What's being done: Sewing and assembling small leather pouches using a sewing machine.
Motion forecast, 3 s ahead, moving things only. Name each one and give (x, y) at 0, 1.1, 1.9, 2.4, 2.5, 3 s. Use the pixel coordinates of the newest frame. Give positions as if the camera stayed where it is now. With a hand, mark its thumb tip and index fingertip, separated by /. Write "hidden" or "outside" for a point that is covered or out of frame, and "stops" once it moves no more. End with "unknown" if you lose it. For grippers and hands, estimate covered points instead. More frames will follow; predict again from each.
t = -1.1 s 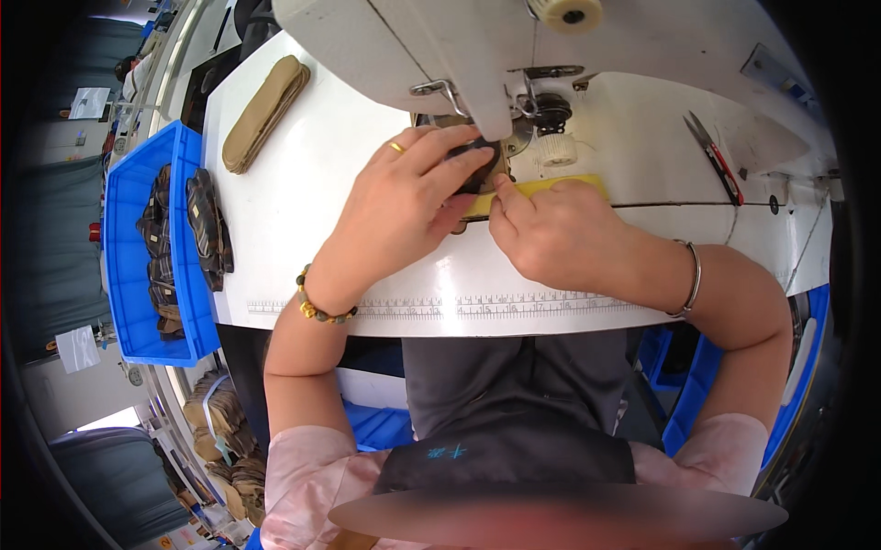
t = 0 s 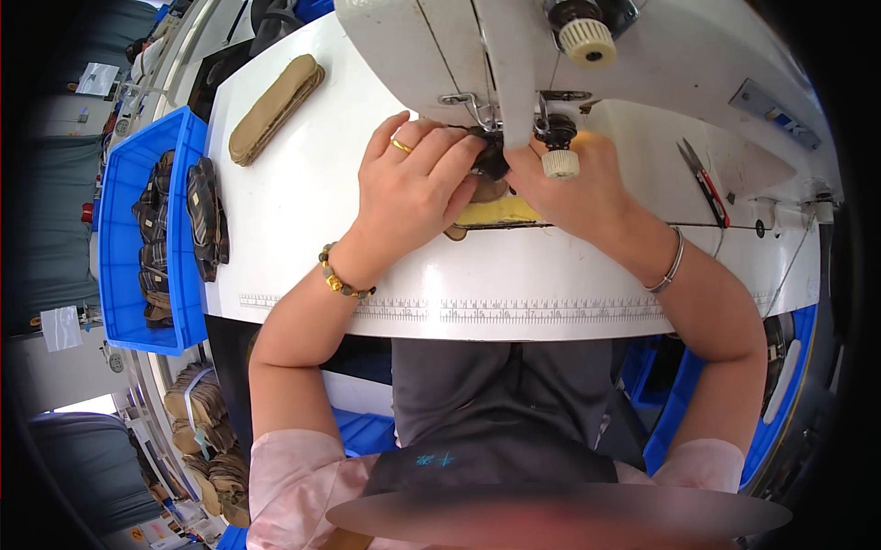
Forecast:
left hand: (458, 173)/(474, 144) (458, 161)/(471, 148) (449, 189)/(470, 158) (473, 184)/(484, 164) (471, 184)/(484, 167) (471, 188)/(485, 178)
right hand: (507, 169)/(502, 152) (514, 179)/(520, 176) (509, 176)/(514, 172) (519, 207)/(522, 201) (522, 218)/(517, 203) (520, 223)/(502, 196)

